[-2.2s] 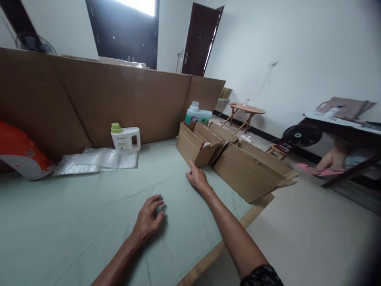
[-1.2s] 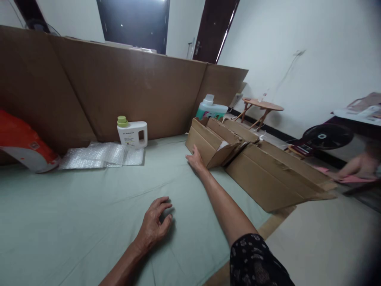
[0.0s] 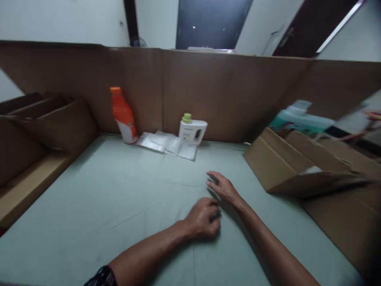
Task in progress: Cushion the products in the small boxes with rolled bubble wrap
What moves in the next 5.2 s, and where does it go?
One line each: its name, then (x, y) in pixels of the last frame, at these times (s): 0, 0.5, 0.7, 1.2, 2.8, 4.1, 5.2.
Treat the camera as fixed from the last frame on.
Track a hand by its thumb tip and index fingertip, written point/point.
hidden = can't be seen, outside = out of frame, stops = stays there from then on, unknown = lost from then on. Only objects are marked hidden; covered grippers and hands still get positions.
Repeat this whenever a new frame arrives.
small cardboard box with red and pink packets: (67, 127) (67, 127) (67, 127) (61, 130) (165, 175) (159, 174) (169, 160)
clear bubble wrap strip: hidden hidden hidden hidden hidden (219, 196) (230, 221)
left hand: (219, 226)/(224, 219) (100, 169)/(103, 161) (56, 125)/(50, 116) (49, 132)/(48, 138) (143, 193)/(139, 188) (145, 190)/(139, 181) (175, 246)/(176, 232)
right hand: (210, 182)/(207, 174) (167, 183)/(165, 177) (168, 184)/(165, 178) (167, 183)/(166, 177) (202, 177)/(199, 173) (232, 212)/(237, 200) (246, 231)/(245, 232)

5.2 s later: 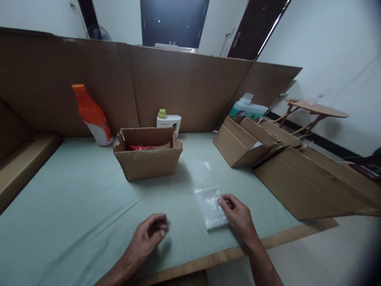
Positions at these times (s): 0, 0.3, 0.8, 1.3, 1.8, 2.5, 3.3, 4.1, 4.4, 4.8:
clear bubble wrap strip: (207, 195) (203, 257) (144, 220) (149, 240) (152, 226) (152, 226) (152, 199) (150, 210) stops
left hand: (165, 228)/(165, 217) (183, 224)/(185, 224) (118, 210)/(118, 200) (145, 206)/(150, 204) (128, 183)/(122, 172) (133, 170)/(127, 161) unknown
right hand: (218, 199)/(218, 200) (230, 260)/(227, 260) (190, 217)/(186, 220) outside (180, 188)/(179, 182) (171, 166)/(171, 161) (160, 166)/(159, 164) (152, 259)/(148, 259) (154, 266)/(147, 263) (162, 259)/(159, 243)

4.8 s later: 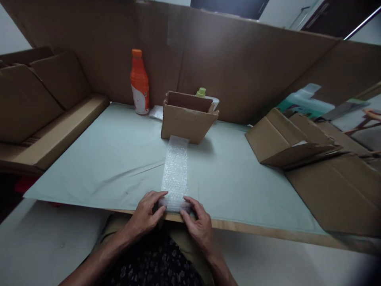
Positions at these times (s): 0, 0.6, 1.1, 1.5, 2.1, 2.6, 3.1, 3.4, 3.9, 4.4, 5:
clear bubble wrap strip: (176, 173) (175, 173) (175, 172) (175, 178) (176, 179) (174, 181) (174, 178) (174, 187) (173, 192) (171, 185) (171, 197)
left hand: (164, 205)/(169, 193) (164, 198)/(167, 184) (166, 204)/(169, 187) (165, 207)/(170, 193) (165, 197)/(167, 189) (164, 203)/(169, 191) (167, 198)/(169, 184) (164, 198)/(167, 185) (165, 205)/(169, 188) (165, 189)/(165, 179) (169, 196)/(161, 181)
right hand: (182, 209)/(182, 197) (185, 203)/(186, 193) (183, 207)/(176, 202) (184, 203)/(178, 202) (184, 211)/(181, 201) (182, 205)/(178, 197) (181, 204)/(176, 196) (183, 203)/(180, 194) (181, 205)/(178, 195) (178, 202)/(176, 190) (182, 198)/(177, 197)

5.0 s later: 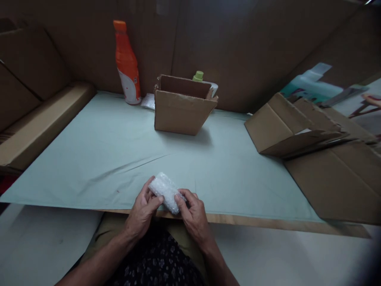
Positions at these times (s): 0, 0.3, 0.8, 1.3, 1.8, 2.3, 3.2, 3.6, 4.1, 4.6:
small cardboard box with red and pink packets: (183, 106) (183, 106) (183, 106) (183, 106) (183, 126) (178, 146) (176, 140) (177, 139) (177, 145) (145, 146)
clear bubble wrap strip: (167, 193) (166, 195) (169, 193) (187, 193) (204, 194) (247, 149) (173, 152) (170, 149) (175, 148) (150, 153)
left hand: (163, 194)/(156, 177) (163, 192)/(159, 178) (171, 190)/(164, 173) (179, 107)/(185, 88) (166, 130)/(172, 136) (144, 161)/(158, 158) (150, 151)/(161, 147) (150, 146)/(155, 125) (146, 152)/(138, 138) (132, 160)/(129, 164)
right hand: (178, 194)/(173, 194) (176, 196)/(174, 201) (173, 199)/(170, 190) (191, 193)/(191, 192) (216, 193)/(209, 195) (254, 145)/(254, 134) (181, 138)/(176, 142) (181, 139)/(165, 141) (202, 172)/(205, 158) (181, 169)/(184, 151)

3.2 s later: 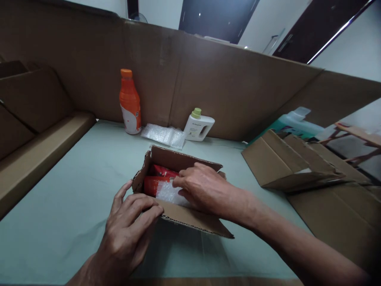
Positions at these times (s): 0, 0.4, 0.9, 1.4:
small cardboard box with red and pink packets: (179, 193) (179, 191) (177, 188) (143, 192)
clear bubble wrap strip: (173, 194) (170, 192) (175, 191) (148, 201)
left hand: (150, 213)/(163, 210) (150, 206)/(158, 192) (144, 202)/(135, 179) (127, 213)/(122, 213)
right hand: (183, 188)/(177, 191) (183, 191)/(165, 193) (206, 225)/(207, 203) (183, 225)/(186, 198)

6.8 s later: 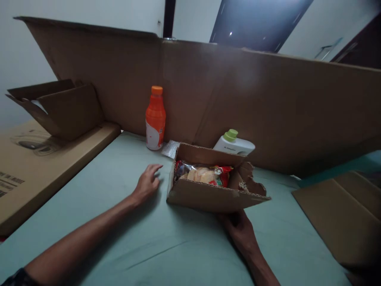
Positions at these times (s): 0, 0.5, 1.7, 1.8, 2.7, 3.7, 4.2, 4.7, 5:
small cardboard box with rice cracker bag: (211, 183) (207, 185) (207, 185) (207, 185) (207, 185) (212, 191) (212, 182) stops
clear bubble wrap strip: (171, 149) (173, 151) outside outside outside outside outside outside outside
left hand: (157, 180)/(165, 166) (167, 157)/(171, 153) (136, 277)/(141, 265) outside (127, 265)/(132, 245) (180, 211)/(176, 199) outside/(194, 268) (113, 263)/(114, 227) (118, 261)/(116, 254)
right hand: (220, 213)/(224, 206) (220, 213)/(224, 206) outside/(192, 260) outside/(174, 277) outside (231, 227)/(230, 218) outside/(211, 253) outside outside

